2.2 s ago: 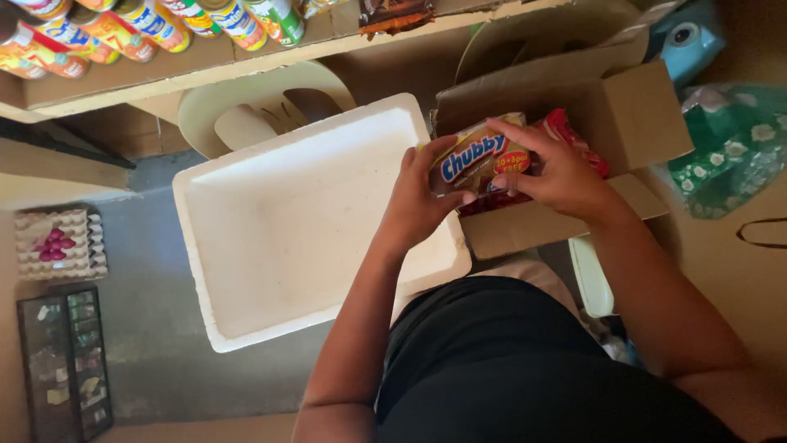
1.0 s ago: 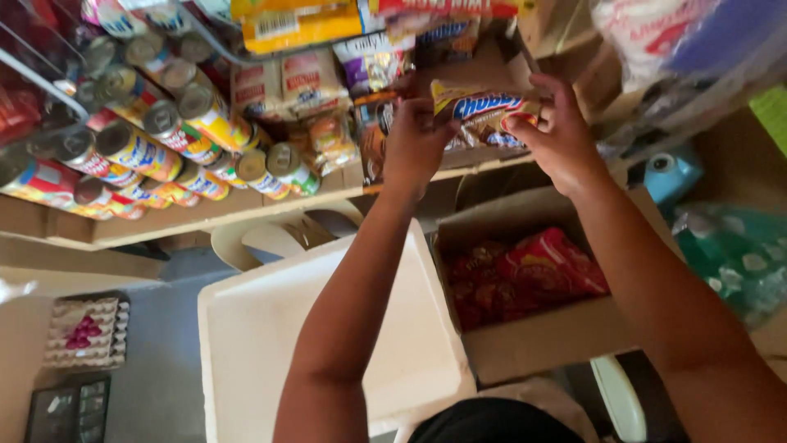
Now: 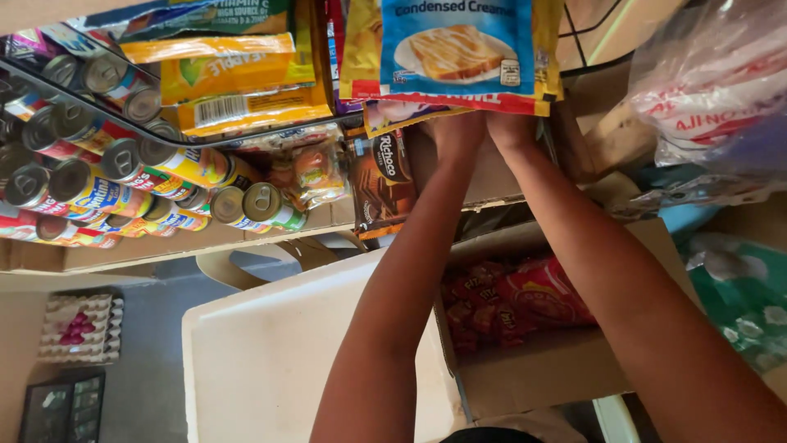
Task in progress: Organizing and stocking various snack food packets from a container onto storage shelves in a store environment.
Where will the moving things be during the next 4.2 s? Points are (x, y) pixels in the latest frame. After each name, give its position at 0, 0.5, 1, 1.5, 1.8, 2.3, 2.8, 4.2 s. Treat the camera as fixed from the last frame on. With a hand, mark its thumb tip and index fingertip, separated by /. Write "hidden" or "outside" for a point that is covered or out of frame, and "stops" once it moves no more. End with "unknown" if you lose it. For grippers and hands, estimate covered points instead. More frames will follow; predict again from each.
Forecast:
large pink Doowee Donut multipack bag: (544, 293) (544, 293) (544, 293) (544, 293) (544, 293) (544, 293) (544, 293) (559, 313)
left hand: (478, 101)/(474, 96) (483, 108)/(479, 96) (481, 127)/(475, 121) (510, 210)/(516, 196) (532, 305)/(535, 286) (479, 322)/(482, 308) (476, 318)/(479, 311) (481, 343)/(484, 326)
right hand: (482, 86)/(497, 69) (483, 93)/(494, 71) (486, 116)/(494, 94) (511, 190)/(512, 194) (541, 300)/(537, 290) (481, 337)/(469, 328) (487, 337)/(479, 326) (580, 292)/(591, 278)

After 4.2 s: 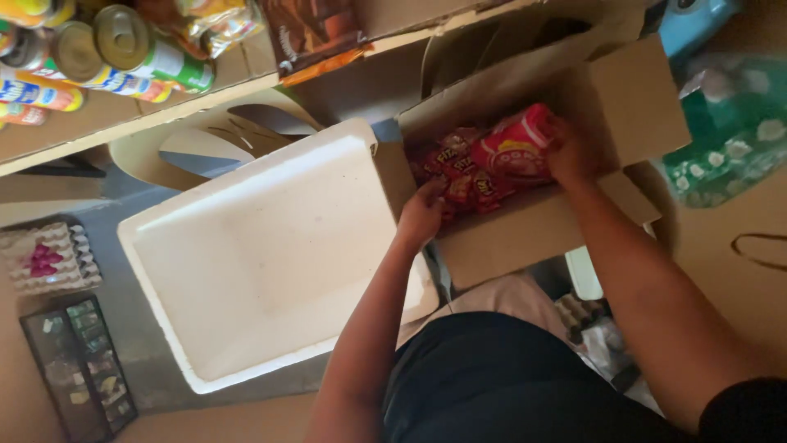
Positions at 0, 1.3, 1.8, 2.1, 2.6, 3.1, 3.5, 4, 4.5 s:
large pink Doowee Donut multipack bag: (516, 148) (545, 186) (533, 198) (509, 192) (578, 208) (542, 194) (548, 195) (549, 191) (538, 180)
left hand: (440, 199)/(443, 182) (479, 219)/(479, 213) (460, 188)/(457, 176) (429, 192)/(419, 181) (462, 181)/(465, 175) (490, 163)/(472, 167) (489, 168)/(497, 181) (482, 159)/(485, 174) (512, 173)/(476, 157)
right hand: (548, 135)/(560, 117) (495, 221)/(495, 209) (516, 183)/(514, 181) (549, 166)/(551, 163) (629, 123)/(634, 121) (572, 145)/(569, 150) (557, 160)/(552, 157) (564, 150)/(553, 155) (567, 151)/(566, 145)

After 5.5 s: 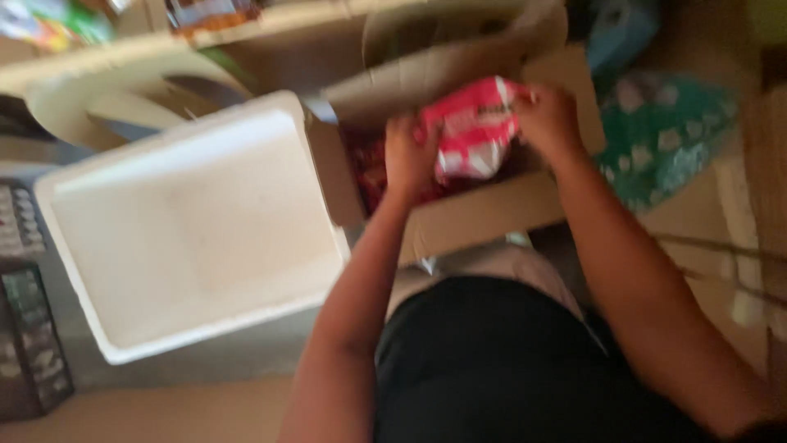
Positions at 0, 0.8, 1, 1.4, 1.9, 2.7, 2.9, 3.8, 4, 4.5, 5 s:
large pink Doowee Donut multipack bag: (467, 127) (404, 160) (412, 160) (340, 157) (258, 256) (254, 225) stops
small pink Doowee donut packet: hidden hidden hidden hidden (428, 158) (391, 178) (379, 182) (309, 228) (311, 208) (326, 184) (334, 169)
left hand: (439, 124)/(420, 120) (383, 138)/(379, 117) (409, 154)/(394, 127) (351, 158)/(320, 138) (290, 240)/(236, 239) (375, 192)/(359, 162) (336, 197)/(341, 170) (257, 227)/(267, 205) (253, 209)/(268, 192) (266, 184)/(278, 177) (296, 187)/(286, 167)
right hand: (515, 98)/(514, 106) (414, 197)/(404, 142) (416, 177)/(410, 141) (410, 160)/(404, 145) (442, 162)/(440, 153) (406, 196)/(398, 163) (393, 200)/(390, 169) (354, 219)/(354, 209) (358, 196)/(358, 185) (372, 157)/(370, 145) (372, 141)/(371, 133)

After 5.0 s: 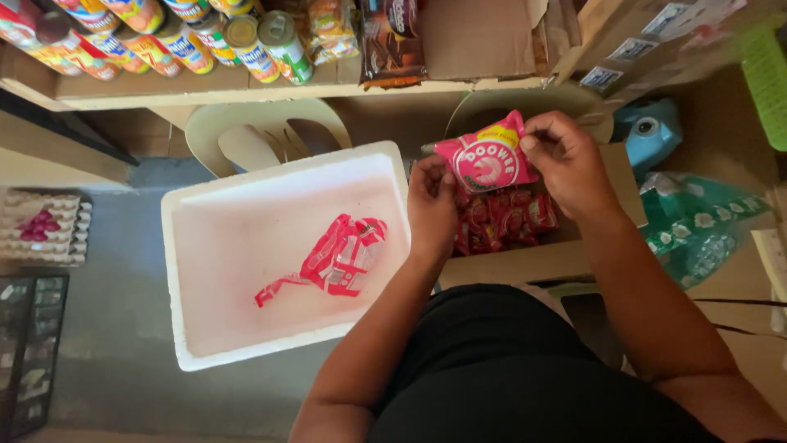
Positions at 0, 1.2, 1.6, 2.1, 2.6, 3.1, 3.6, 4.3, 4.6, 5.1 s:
small pink Doowee donut packet: (487, 160) (480, 146) (509, 25) outside hidden hidden hidden hidden hidden hidden
small pink Doowee donut packet: hidden hidden hidden hidden hidden hidden hidden (449, 227) (443, 225) (485, 201)
left hand: (451, 173)/(446, 159) (481, 156)/(474, 140) (495, 55)/(475, 30) outside outside (493, 4)/outside (492, 194)/(487, 184) (443, 231)/(442, 211) (448, 235)/(443, 211) (446, 202)/(440, 206)
right hand: (523, 141)/(526, 134) (499, 166)/(495, 131) (518, 41)/(530, 20) outside outside (511, 26)/outside (505, 203)/(503, 186) (470, 249)/(454, 242) (448, 248)/(448, 226) (486, 205)/(484, 205)

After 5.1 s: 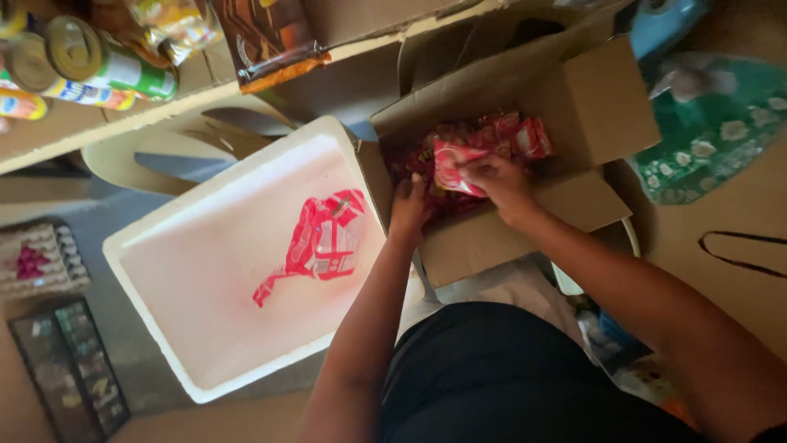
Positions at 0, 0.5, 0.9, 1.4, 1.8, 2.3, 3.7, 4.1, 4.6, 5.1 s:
small pink Doowee donut packet: (461, 167) (470, 180) (452, 190) (433, 206) (443, 179) (431, 178) (436, 183) (421, 190) (445, 211) (445, 216)
left hand: (418, 177)/(414, 176) (451, 200)/(441, 175) (446, 250)/(420, 194) (421, 231)/(408, 200) (424, 243)/(409, 191) (386, 203)/(396, 181) (405, 222)/(379, 174) (414, 224)/(400, 189) (423, 244)/(422, 208) (403, 215)/(415, 192)
right hand: (463, 174)/(461, 172) (518, 163)/(524, 149) (482, 181)/(476, 149) (466, 204)/(465, 127) (491, 164)/(488, 145) (484, 185)/(493, 169) (477, 180)/(464, 162) (470, 196)/(456, 172) (479, 199)/(471, 169) (477, 208)/(463, 180)

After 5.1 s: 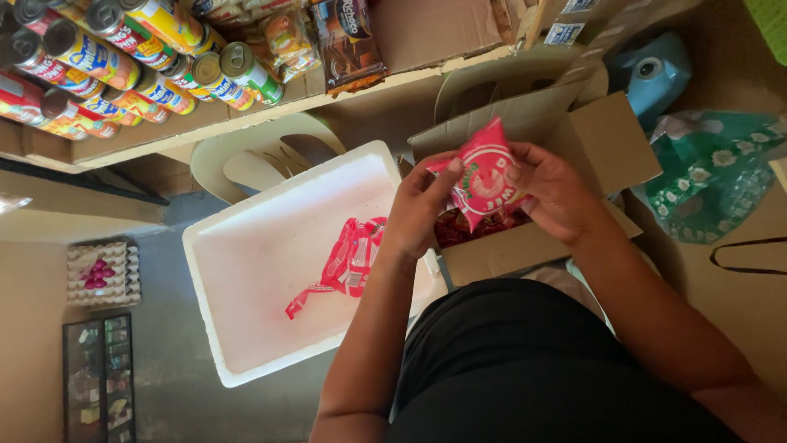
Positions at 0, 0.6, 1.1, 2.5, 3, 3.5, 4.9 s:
small pink Doowee donut packet: (484, 175) (483, 164) (489, 154) outside outside outside hidden
left hand: (453, 165)/(461, 158) (445, 166)/(453, 152) (450, 172)/(459, 164) outside outside outside (487, 200)/(485, 193)
right hand: (510, 166)/(499, 150) (500, 187)/(492, 173) (523, 161)/(514, 150) (472, 13)/outside (470, 6)/outside (477, 2)/outside (509, 195)/(501, 180)

